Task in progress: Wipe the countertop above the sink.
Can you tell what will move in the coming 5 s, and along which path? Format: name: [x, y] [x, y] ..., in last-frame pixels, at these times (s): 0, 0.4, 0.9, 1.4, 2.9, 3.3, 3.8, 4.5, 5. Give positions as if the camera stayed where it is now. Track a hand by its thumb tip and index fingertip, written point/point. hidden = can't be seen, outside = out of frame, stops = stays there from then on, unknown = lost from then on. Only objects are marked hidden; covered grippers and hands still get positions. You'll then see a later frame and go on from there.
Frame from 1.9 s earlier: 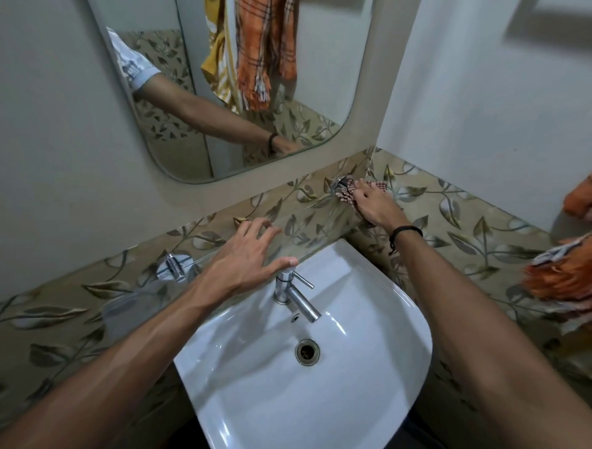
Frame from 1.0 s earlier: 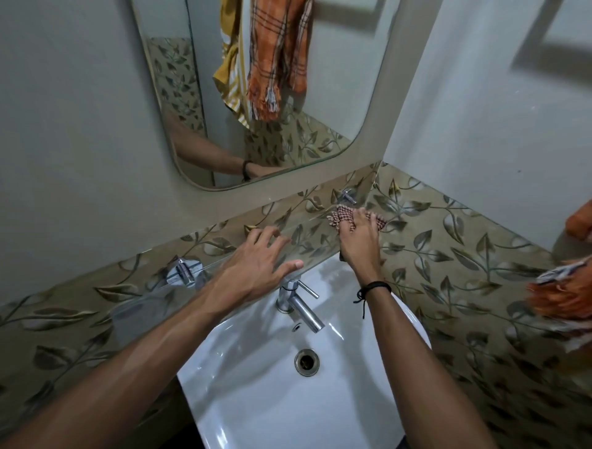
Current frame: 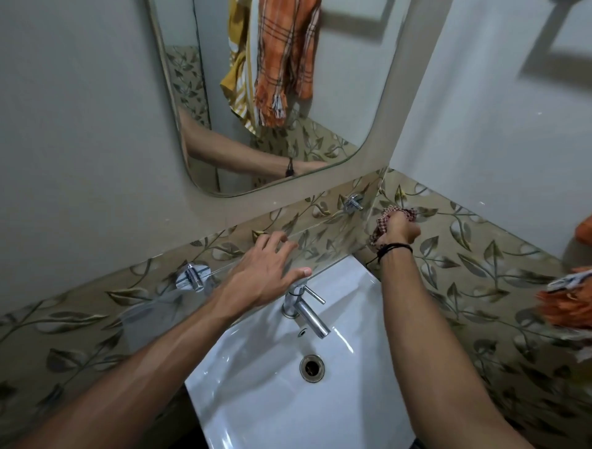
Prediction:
red and white checkered cloth: [388, 220] [352, 241] [387, 224] [338, 254] [362, 223] [345, 213] [334, 223] [370, 201] [317, 248]
left hand: [308, 266]/[296, 241] [298, 253]/[294, 243] [294, 253]/[294, 243] [294, 251]/[292, 246] [293, 252]/[293, 242] [292, 252]/[293, 242] [294, 253]/[294, 243] [294, 252]/[295, 241] [281, 253]/[278, 244]
right hand: [391, 223]/[394, 219] [348, 239]/[358, 244] [387, 220]/[389, 225] [340, 248]/[338, 258] [354, 228]/[382, 220] [339, 216]/[352, 202] [333, 228]/[336, 211] [372, 206]/[379, 195] [319, 256]/[315, 234]

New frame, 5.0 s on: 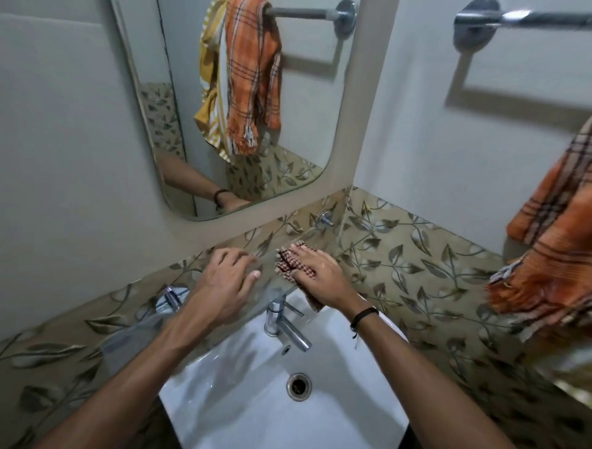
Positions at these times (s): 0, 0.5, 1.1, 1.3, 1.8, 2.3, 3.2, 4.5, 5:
red and white checkered cloth: [292, 263] [257, 266] [243, 280] [235, 298] [256, 309] [223, 318] [297, 267] [279, 291] [318, 266]
left hand: [257, 269]/[255, 262] [205, 316]/[204, 304] [190, 310]/[197, 301] [192, 314]/[195, 301] [196, 313]/[197, 298] [195, 313]/[200, 302] [195, 313]/[197, 305] stops
right hand: [294, 271]/[290, 251] [252, 275]/[257, 251] [241, 288]/[244, 264] [235, 305]/[237, 278] [282, 294]/[263, 282] [229, 309]/[210, 302] [310, 269]/[298, 256] [297, 271]/[280, 278] [324, 253]/[323, 259]

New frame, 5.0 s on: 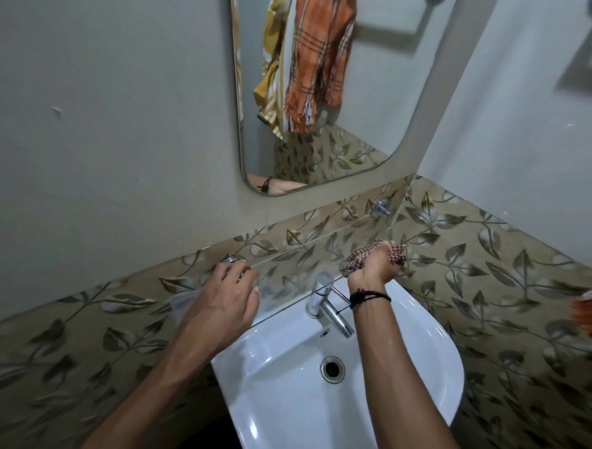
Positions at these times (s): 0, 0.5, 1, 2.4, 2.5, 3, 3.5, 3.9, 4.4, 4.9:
red and white checkered cloth: [374, 256] [388, 259] [303, 262] [273, 280] [273, 280] [236, 304] [209, 310] [180, 340] [239, 335] [210, 322]
left hand: [253, 285]/[252, 278] [254, 286]/[253, 281] [252, 286]/[253, 284] [218, 296]/[224, 289] [220, 296]/[224, 288] [98, 185]/[104, 163] [3, 119]/[17, 78] [6, 117]/[11, 67] [13, 122]/[13, 70] [13, 122]/[14, 67]
right hand: [383, 243]/[379, 249] [382, 248]/[393, 255] [280, 261]/[289, 248] [263, 285]/[266, 266] [263, 286]/[266, 267] [221, 316]/[223, 291] [194, 322]/[203, 297] [172, 357]/[169, 328] [261, 329]/[248, 310] [227, 319]/[212, 299]

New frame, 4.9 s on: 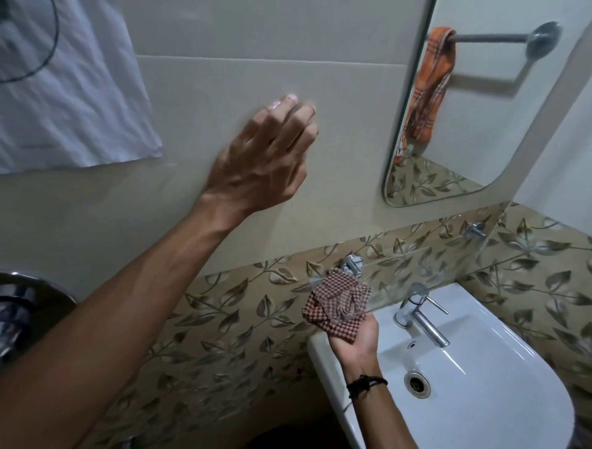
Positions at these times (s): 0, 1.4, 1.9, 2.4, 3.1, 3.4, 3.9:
red and white checkered cloth: [337, 304] [342, 322] [346, 318] [346, 313] [378, 287] [356, 312] [356, 310]
right hand: [352, 302]/[337, 286] [361, 312]/[341, 300] [367, 301]/[355, 304] [376, 303]/[358, 298] [393, 288]/[381, 273] [374, 303]/[355, 289] [371, 305]/[352, 290]

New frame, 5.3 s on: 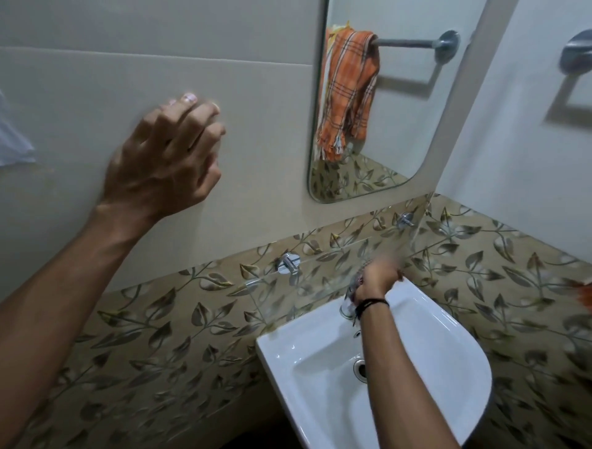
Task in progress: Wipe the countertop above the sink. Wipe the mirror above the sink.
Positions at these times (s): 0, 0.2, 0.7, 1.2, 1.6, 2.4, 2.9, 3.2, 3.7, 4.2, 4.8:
red and white checkered cloth: [361, 280] [350, 285] [401, 258] [387, 228] [413, 171] [343, 119] [355, 69] outside outside outside outside
left hand: [209, 149]/[210, 116] [209, 150]/[209, 118] [252, 181]/[254, 156] [291, 224]/[292, 201] [286, 168]/[291, 140] [281, 125]/[292, 80] [305, 93]/[309, 64] [303, 92]/[307, 63] [313, 101]/[314, 60] [314, 99]/[320, 45] [314, 74]/[318, 35]
right hand: [381, 260]/[373, 265] [343, 276]/[337, 282] [392, 254]/[400, 263] [389, 229]/[393, 220] [430, 164]/[421, 159] [320, 142]/[329, 107] [325, 103]/[333, 56] [331, 36]/outside outside outside outside

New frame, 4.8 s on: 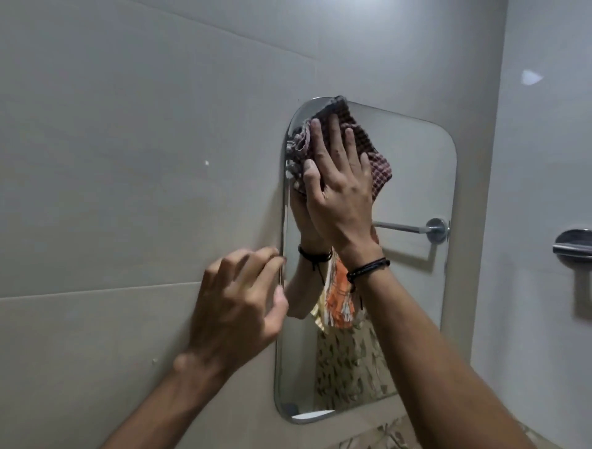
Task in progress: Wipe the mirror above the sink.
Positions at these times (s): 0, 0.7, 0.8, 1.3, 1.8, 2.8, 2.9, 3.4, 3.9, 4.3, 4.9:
red and white checkered cloth: [339, 148] [366, 125] [396, 137] [390, 127] [394, 137] [438, 185] [418, 203] [413, 178] [347, 226] [356, 193] [351, 133]
left hand: [272, 286]/[276, 252] [284, 173]/[285, 126] [284, 173]/[286, 126] [285, 174]/[287, 126] [283, 172]/[285, 124] [281, 170]/[285, 125] [282, 170]/[285, 126] [277, 168]/[285, 126] [275, 166]/[286, 124] [268, 171]/[285, 124] [267, 168]/[281, 128]
right hand: [312, 164]/[320, 122] [344, 141]/[349, 103] [376, 138]/[390, 104] [369, 128]/[382, 94] [373, 146]/[382, 111] [427, 178]/[443, 166] [403, 199]/[425, 181] [395, 179]/[415, 152] [323, 241]/[338, 203] [329, 204]/[343, 168] [323, 150]/[330, 109]

